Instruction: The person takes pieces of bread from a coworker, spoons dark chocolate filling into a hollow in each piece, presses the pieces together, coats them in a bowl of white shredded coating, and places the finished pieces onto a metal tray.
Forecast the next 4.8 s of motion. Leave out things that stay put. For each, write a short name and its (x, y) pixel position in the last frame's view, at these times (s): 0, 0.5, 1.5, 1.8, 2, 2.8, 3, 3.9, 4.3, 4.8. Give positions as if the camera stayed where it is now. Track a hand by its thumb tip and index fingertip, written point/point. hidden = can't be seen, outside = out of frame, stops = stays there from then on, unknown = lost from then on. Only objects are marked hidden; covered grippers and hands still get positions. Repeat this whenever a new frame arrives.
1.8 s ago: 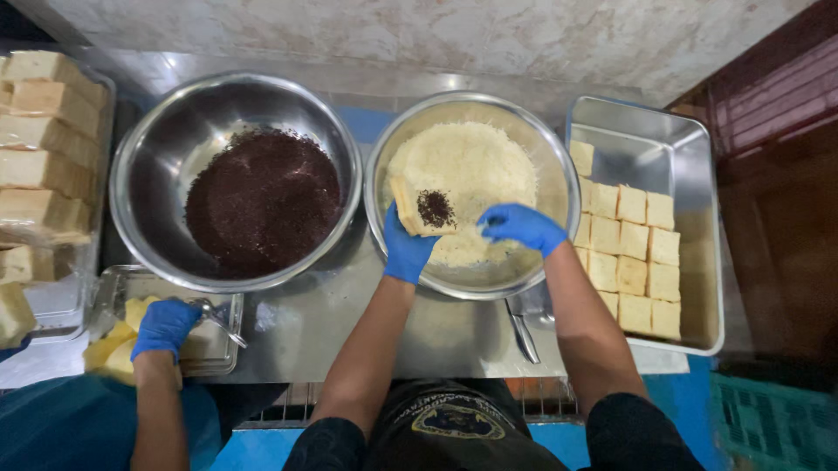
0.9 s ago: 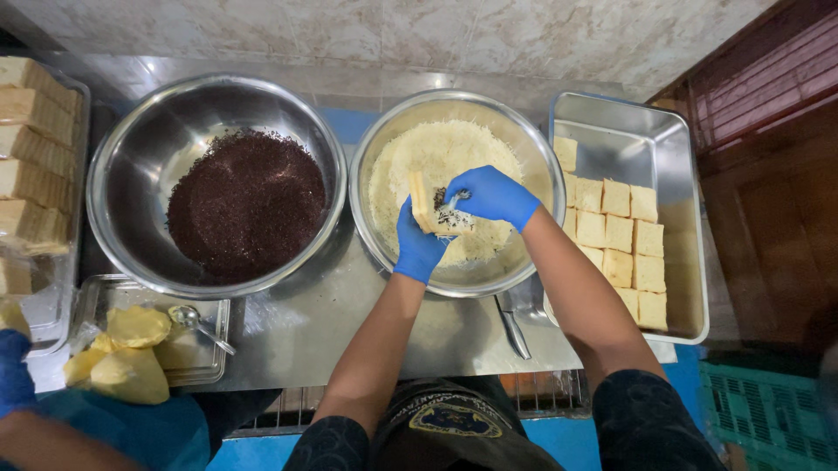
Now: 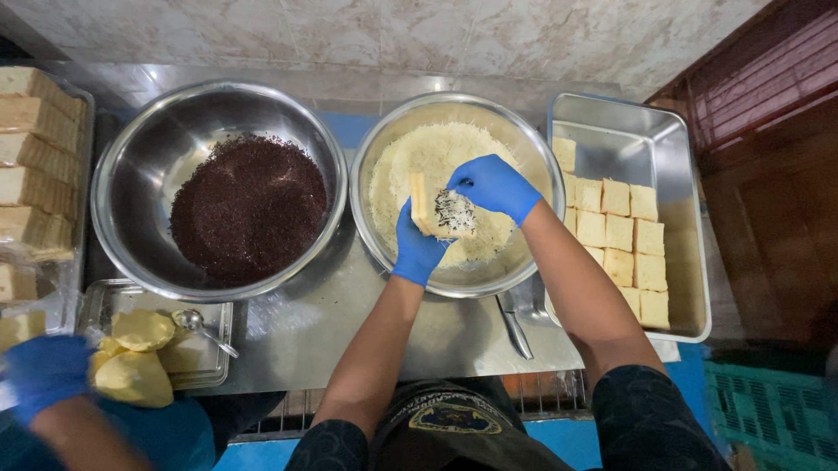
split bread piece: (440, 209) (438, 209) (441, 214) (441, 215) (444, 215) (446, 223) (492, 213) (576, 168) (590, 162) (590, 162)
left hand: (413, 197)/(436, 184) (412, 198)/(433, 184) (429, 213)/(429, 188) (454, 233)/(430, 189) (427, 210)/(433, 186) (445, 236)/(441, 185) (466, 211)/(461, 178) (400, 224)/(381, 205) (354, 237)/(341, 221) (203, 286)/(211, 268)
right hand: (458, 192)/(450, 187) (467, 201)/(462, 192) (477, 214)/(466, 195) (483, 217)/(464, 202) (490, 210)/(484, 191) (461, 224)/(466, 203) (503, 212)/(504, 193) (571, 168)/(563, 166) (595, 121)/(601, 128) (481, 171)/(472, 162)

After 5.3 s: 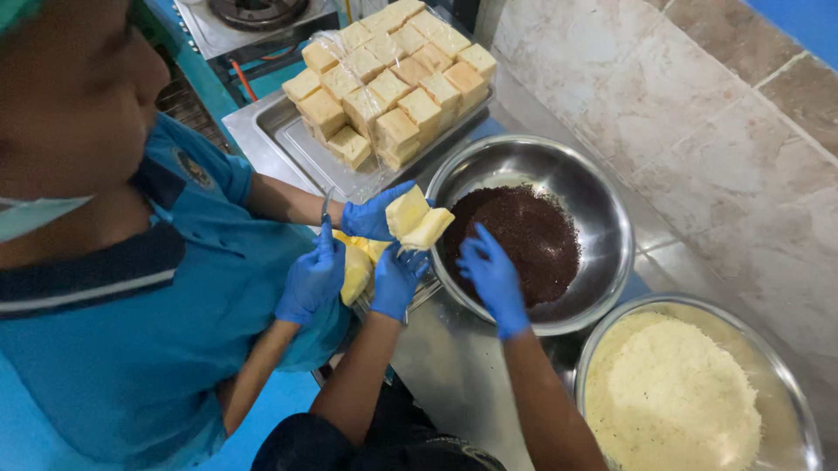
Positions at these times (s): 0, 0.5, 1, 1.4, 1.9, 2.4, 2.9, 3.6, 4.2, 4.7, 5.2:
split bread piece: (418, 220) (446, 226) (504, 233) (488, 228) (480, 227) (491, 237) (510, 243) (514, 245) (522, 246) stops
left hand: (390, 237)/(407, 230) (411, 243)/(438, 234) (469, 257)/(493, 249) (453, 247)/(474, 238) (448, 238)/(461, 222) (478, 240)/(479, 227) (500, 238)/(503, 232) (505, 239)/(510, 232) (508, 239)/(515, 232) stops
right hand: (467, 251)/(477, 229) (469, 250)/(474, 231) (519, 265)/(518, 247) (503, 285)/(503, 272) (478, 302)/(478, 282) (502, 296)/(496, 290) (522, 261)/(516, 253) (529, 253)/(523, 246) (534, 248)/(527, 242) (529, 256)/(520, 249) (532, 244)/(522, 235)

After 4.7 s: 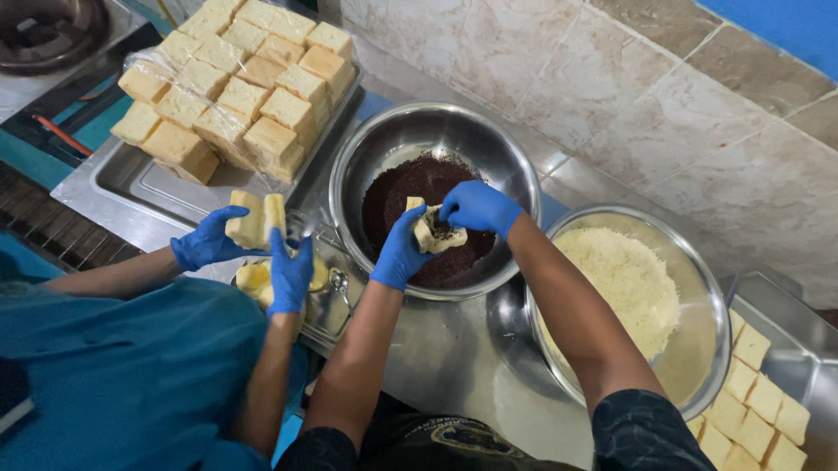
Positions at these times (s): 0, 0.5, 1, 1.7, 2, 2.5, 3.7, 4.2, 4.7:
split bread piece: (437, 228) (441, 230) (440, 228) (397, 226) (406, 230) (493, 277) (559, 299) (590, 313) (591, 313)
small metal spoon: hidden hidden hidden hidden hidden hidden (592, 334) (605, 308) (608, 306)
left hand: (421, 206)/(439, 204) (425, 209)/(436, 206) (425, 207)/(438, 204) (387, 223)/(386, 205) (386, 216)/(398, 207) (480, 261)/(489, 251) (554, 289)/(559, 272) (592, 308)/(597, 283) (592, 310)/(594, 282)
right hand: (452, 222)/(441, 218) (450, 210)/(439, 205) (462, 215)/(450, 209) (473, 221)/(462, 190) (590, 321)/(586, 309) (554, 358)/(545, 341) (593, 343)/(585, 330) (609, 317)/(604, 304) (614, 313)/(604, 299)

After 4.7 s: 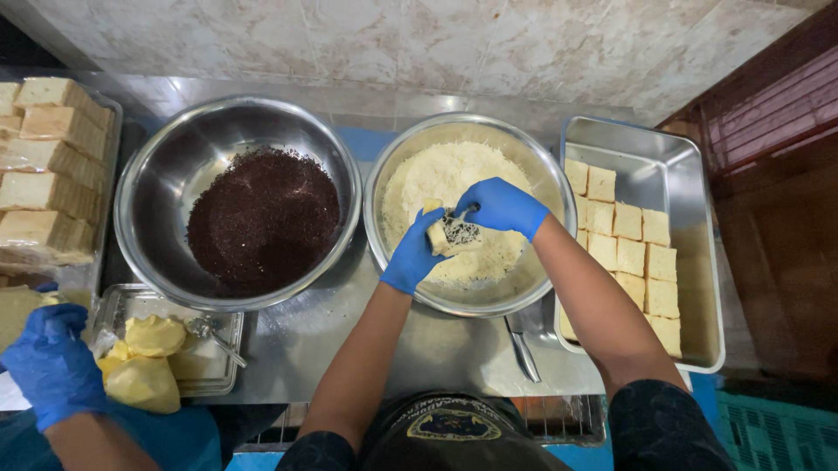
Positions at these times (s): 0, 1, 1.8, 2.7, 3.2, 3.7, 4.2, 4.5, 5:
split bread piece: (448, 230) (450, 229) (447, 229) (449, 233) (462, 240) (635, 204) (624, 189) stops
left hand: (444, 228)/(441, 201) (443, 227)/(442, 202) (439, 222)/(440, 199) (450, 255)/(447, 212) (449, 222)/(440, 201) (495, 227)/(484, 209) (456, 249)/(441, 232) (450, 245)/(433, 228) (342, 259)/(344, 244)
right hand: (467, 220)/(457, 211) (470, 224)/(464, 216) (468, 224)/(458, 219) (471, 232)/(468, 215) (461, 237)/(470, 224) (630, 204)/(629, 197) (607, 187)/(600, 184) (606, 193)/(603, 185) (609, 166)/(609, 163)

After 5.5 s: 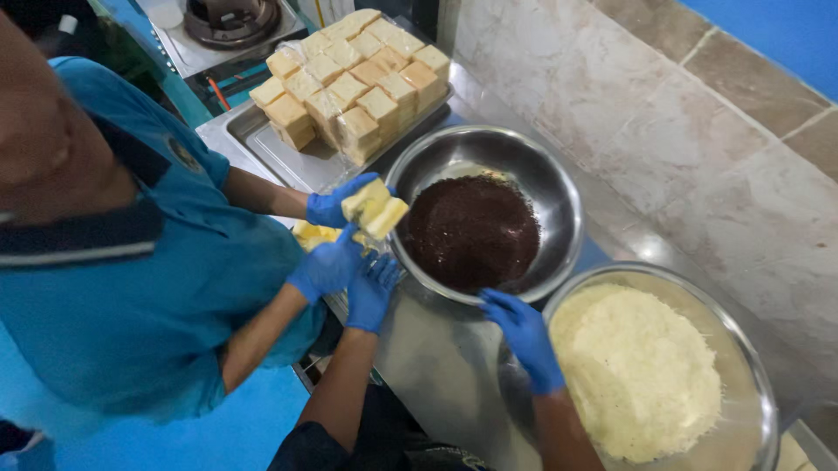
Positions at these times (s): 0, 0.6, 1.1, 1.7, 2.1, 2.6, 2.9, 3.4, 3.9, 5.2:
split bread piece: (375, 209) (391, 226) (438, 258) (408, 241) (414, 238) (419, 232) (430, 236) (438, 237) (439, 234) (447, 232)
left hand: (360, 251)/(374, 244) (378, 245)/(406, 243) (424, 268)/(459, 270) (407, 264)/(421, 249) (413, 257)/(432, 246) (430, 250)/(435, 233) (441, 247)/(446, 236) (449, 244)/(460, 239) (448, 239)/(467, 239) (458, 236)/(469, 235)
right hand: (494, 311)/(489, 293) (435, 253)/(436, 237) (465, 273)/(470, 263) (479, 275)/(481, 261) (449, 288)/(456, 274) (466, 282)/(463, 280) (481, 251)/(477, 246) (473, 247)/(471, 239) (473, 249)/(469, 242) (488, 249)/(479, 243)

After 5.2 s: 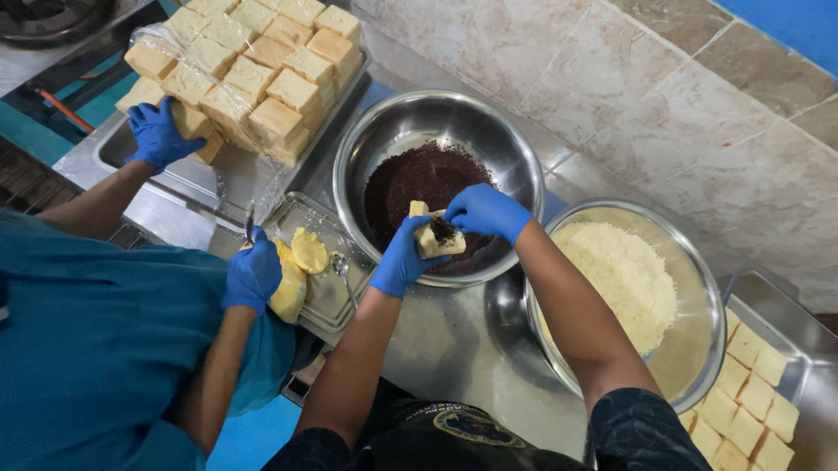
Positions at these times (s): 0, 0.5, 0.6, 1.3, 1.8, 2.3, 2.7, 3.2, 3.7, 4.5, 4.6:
split bread piece: (437, 232) (441, 229) (442, 231) (421, 224) (398, 212) (454, 243) (493, 269) (528, 294) (540, 302) (563, 315) (566, 317)
small metal spoon: hidden hidden hidden hidden hidden hidden hidden hidden (542, 353) (586, 312) (587, 313)
left hand: (424, 218)/(431, 211) (428, 214)/(438, 210) (428, 216)/(439, 213) (410, 211)/(420, 204) (387, 203)/(396, 199) (442, 232)/(452, 226) (485, 260)/(494, 254) (521, 283)/(522, 270) (534, 291)/(533, 275) (559, 301)/(565, 294) (565, 304)/(570, 296)
right hand: (457, 223)/(446, 218) (446, 219)/(437, 213) (447, 215)/(439, 209) (457, 203)/(452, 192) (553, 342)/(553, 330) (536, 337)/(529, 319) (551, 352)/(529, 342) (546, 362)/(535, 343) (543, 356)/(539, 347) (588, 320)/(586, 307) (587, 322)/(583, 308)

